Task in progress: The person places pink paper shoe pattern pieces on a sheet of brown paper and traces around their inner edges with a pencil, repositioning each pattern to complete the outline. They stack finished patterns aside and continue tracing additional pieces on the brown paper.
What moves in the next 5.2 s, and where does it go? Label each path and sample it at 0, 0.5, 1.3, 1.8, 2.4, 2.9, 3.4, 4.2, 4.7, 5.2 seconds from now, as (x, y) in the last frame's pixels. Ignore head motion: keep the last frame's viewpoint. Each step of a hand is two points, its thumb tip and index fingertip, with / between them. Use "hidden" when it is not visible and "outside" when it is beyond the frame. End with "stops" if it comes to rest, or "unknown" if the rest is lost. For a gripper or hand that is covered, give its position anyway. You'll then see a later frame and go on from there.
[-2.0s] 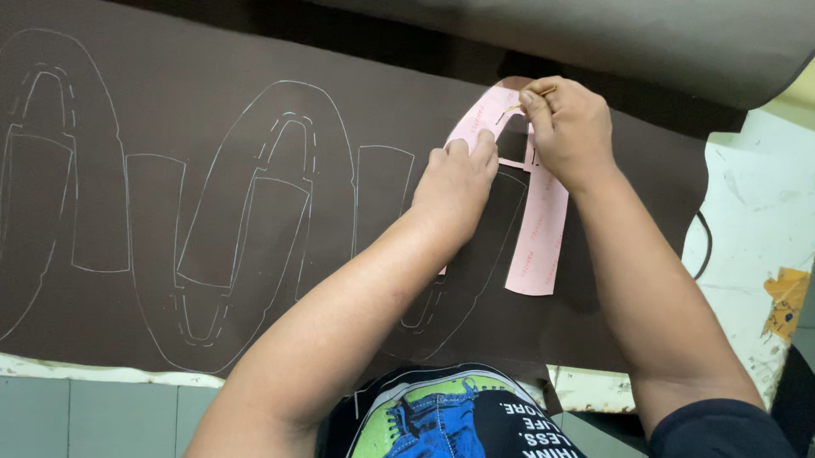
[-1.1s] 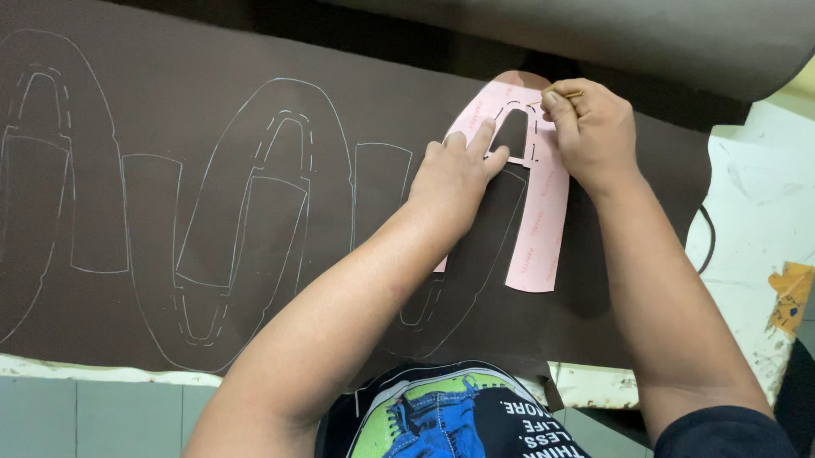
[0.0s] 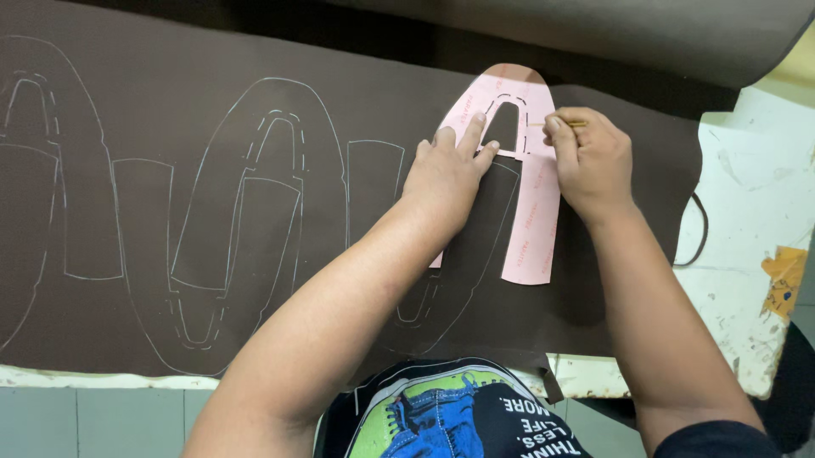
pink U-shaped shoe pattern: (522, 165) (523, 165) (495, 158) (491, 157) (487, 158) (485, 158) (500, 175) (617, 246) (603, 244) (602, 244)
thin gold pencil: (563, 125) (553, 148) (513, 143) (506, 139) (501, 143) (498, 142) (570, 262) hidden hidden hidden
left hand: (452, 192)/(493, 141) (453, 187)/(491, 136) (439, 182)/(456, 158) (437, 184)/(454, 161) (433, 186)/(454, 160) (429, 193)/(453, 162) (446, 233)/(419, 191) (533, 312)/(554, 265) (530, 317)/(553, 269) (524, 316)/(551, 273)
right hand: (555, 120)/(551, 119) (556, 144)/(550, 145) (517, 143)/(508, 139) (500, 135)/(494, 135) (496, 140)/(490, 141) (494, 143)/(490, 141) (552, 265)/(564, 242) (634, 308)/(648, 290) (617, 306)/(654, 276) (617, 304)/(651, 276)

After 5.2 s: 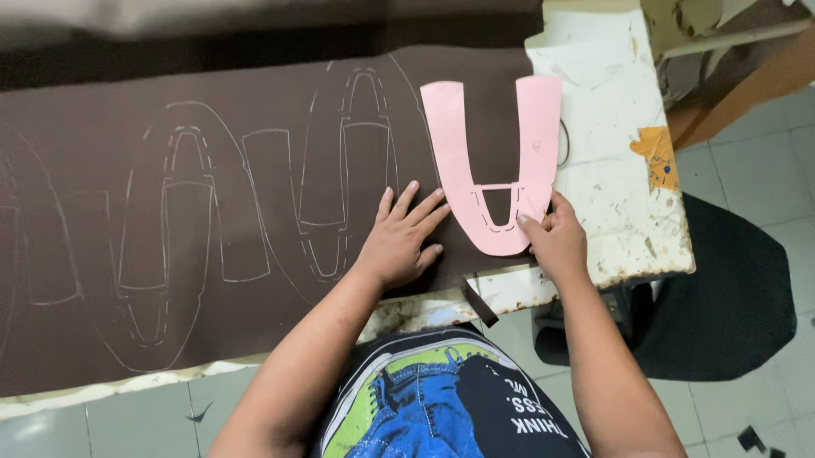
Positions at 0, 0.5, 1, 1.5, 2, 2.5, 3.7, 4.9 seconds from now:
pink U-shaped shoe pattern: (494, 174) (491, 172) (501, 171) (405, 205) (426, 245) (350, 267) (212, 264) (204, 254)
thin gold pencil: hidden hidden (554, 214) hidden hidden hidden (391, 52) (388, 245)
left hand: (439, 249)/(446, 204) (427, 255)/(433, 212) (347, 309)/(345, 291) (158, 321)/(142, 304) (116, 278)/(84, 256) (223, 311)/(242, 281) (170, 312)/(181, 310) (169, 304)/(177, 301)
right hand: (521, 220)/(546, 191) (520, 215)/(546, 190) (526, 215)/(534, 198) (449, 249)/(449, 234) (462, 306)/(466, 285) (389, 327)/(401, 301) (373, 41)/(379, 39) (365, 247)/(369, 240)

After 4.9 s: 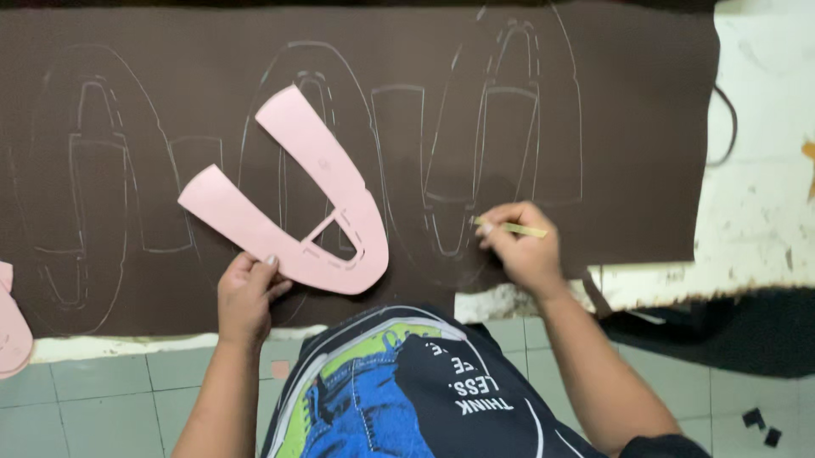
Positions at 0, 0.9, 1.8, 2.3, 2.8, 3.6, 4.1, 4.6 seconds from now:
pink U-shaped shoe pattern: (303, 209) (225, 205) (159, 249) (174, 248) (173, 246) (127, 240) (122, 239) (42, 236)
thin gold pencil: (514, 228) (485, 294) (370, 121) (343, 53) (359, 73) (305, 323) (307, 322) (267, 244)
left hand: (271, 258)/(277, 255) (194, 259)/(200, 255) (137, 297)/(146, 294) (130, 293)/(143, 293) (138, 295)/(145, 291) (86, 287)/(97, 283) (90, 285)/(102, 283) (14, 289)/(23, 283)
right hand: (487, 226)/(493, 220) (467, 288)/(471, 288) (346, 112)/(351, 109) (322, 46)/(328, 45) (335, 72)/(339, 68) (292, 324)/(293, 322) (295, 322)/(295, 319) (248, 244)/(251, 238)

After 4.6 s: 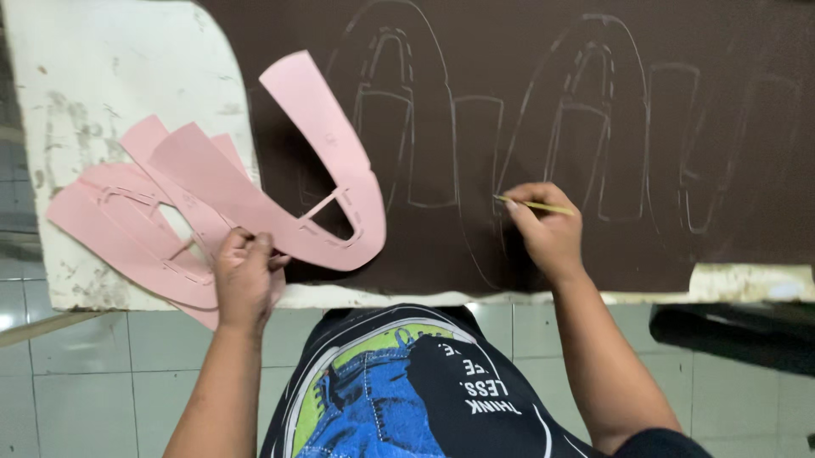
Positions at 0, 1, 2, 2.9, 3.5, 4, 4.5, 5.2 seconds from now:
pink U-shaped shoe pattern: (293, 182) (270, 201) (197, 166) (210, 178) (428, 185) (460, 188) (590, 199) (622, 199)
thin gold pencil: (537, 206) (429, 6) (365, 280) (379, 265) (441, 263) (489, 261) (617, 269) hidden
stack of pink shoe patterns: (153, 226) (153, 226) (153, 226) (153, 226) (153, 226) (178, 219) (178, 210) (214, 181)
left hand: (266, 233)/(270, 228) (220, 229)/(229, 230) (175, 208)/(182, 205) (178, 215)/(182, 212) (141, 274)/(138, 264) (150, 265)/(149, 260) (201, 253)/(168, 258) (179, 206)/(159, 204)
right hand: (513, 205)/(516, 199) (413, 8)/(413, 4) (347, 282)/(347, 278) (365, 254)/(349, 252) (441, 256)/(446, 245) (466, 258)/(469, 253) (592, 252)/(592, 247) (642, 259)/(650, 253)

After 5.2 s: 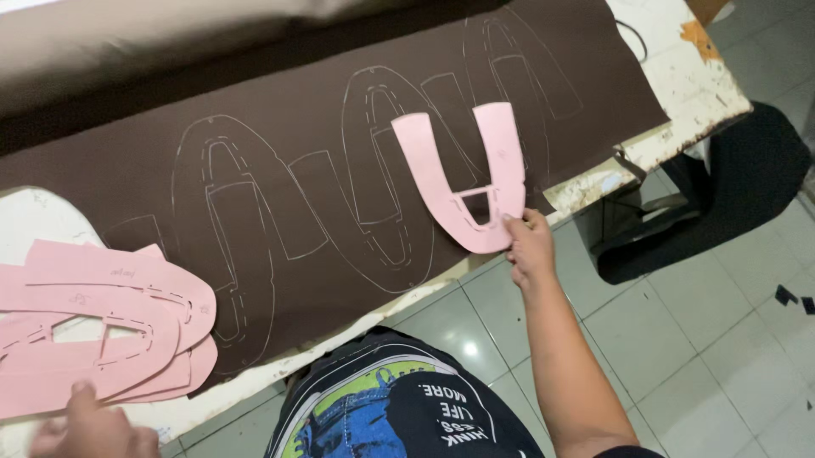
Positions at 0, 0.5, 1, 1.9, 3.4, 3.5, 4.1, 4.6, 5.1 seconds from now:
pink U-shaped shoe pattern: (467, 181) (455, 189) (457, 193) (446, 188) (333, 189) (244, 192) (32, 221) outside outside
thin gold pencil: hidden hidden hidden (515, 231) hidden hidden (199, 212) outside outside
large brown sheet: (369, 178) (365, 184) (367, 197) (391, 152) (391, 152) (391, 152) (391, 152) (391, 152) hidden
stack of pink shoe patterns: (102, 324) (101, 321) (98, 310) outside (11, 313) (15, 312) outside outside outside
left hand: (72, 366)/(52, 377) (251, 344)/(222, 308) (262, 365)/(221, 310) (80, 426)/(92, 373) (4, 342)/outside outside/(10, 332) outside outside outside
right hand: (506, 215)/(512, 209) (488, 231)/(496, 224) (487, 240)/(495, 233) (484, 230)/(484, 224) (383, 212)/(395, 223) (335, 225)/(342, 235) (185, 236)/(190, 233) outside outside

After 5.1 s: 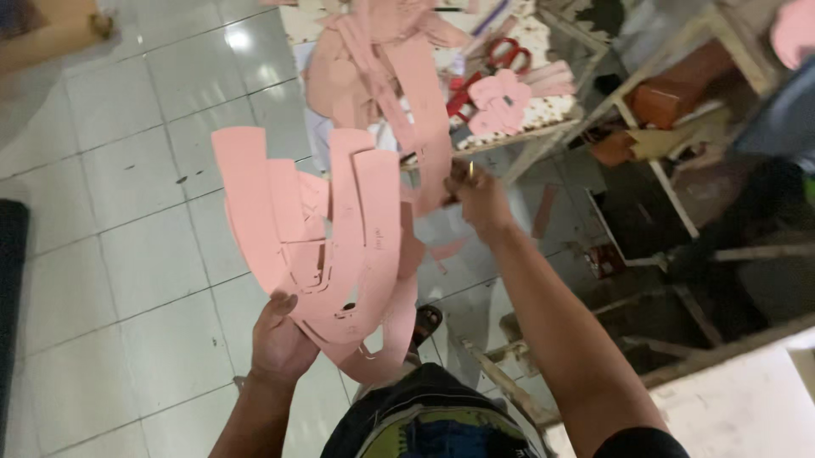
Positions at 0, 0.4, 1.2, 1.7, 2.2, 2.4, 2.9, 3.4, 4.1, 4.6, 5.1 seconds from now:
pink U-shaped shoe pattern: (401, 127) (345, 77) (345, 77) (345, 77) (345, 77) (345, 77) (345, 77) (345, 77) hidden hidden hidden
thin gold pencil: (471, 170) (434, 227) (473, 205) (452, 228) (484, 254) (496, 264) (493, 247) (454, 147) hidden hidden hidden
stack of pink shoe patterns: (325, 248) (307, 196) (343, 154) (331, 151) (264, 135) (253, 139) (268, 149) (209, 162) (307, 157) (345, 114) (351, 80)
pink U-shaped shoe pattern: hidden hidden hidden (397, 218) (421, 209) (426, 209) (423, 199) (387, 100) (380, 85) hidden hidden
pink U-shaped shoe pattern: hidden hidden (264, 135) hidden hidden hidden hidden hidden (244, 172) (267, 180) (352, 217)
left hand: (293, 294)/(317, 262) (302, 236)/(319, 212) (316, 198)/(317, 176) (315, 187)/(329, 168) (239, 176)/(258, 153) (230, 177)/(246, 156) (241, 185)/(262, 166) (206, 207)/(207, 183) (299, 220)/(301, 206) (262, 198)/(275, 184) (307, 234)/(335, 224)
right hand: (444, 171)/(443, 158) (416, 229)/(408, 240) (448, 212)/(441, 204) (422, 242)/(423, 234) (476, 266)/(476, 265) (479, 267)/(477, 265) (469, 252)/(467, 249) (431, 148)/(437, 154) (348, 207)/(383, 193) (372, 134)/(374, 136) (454, 199)/(423, 220)

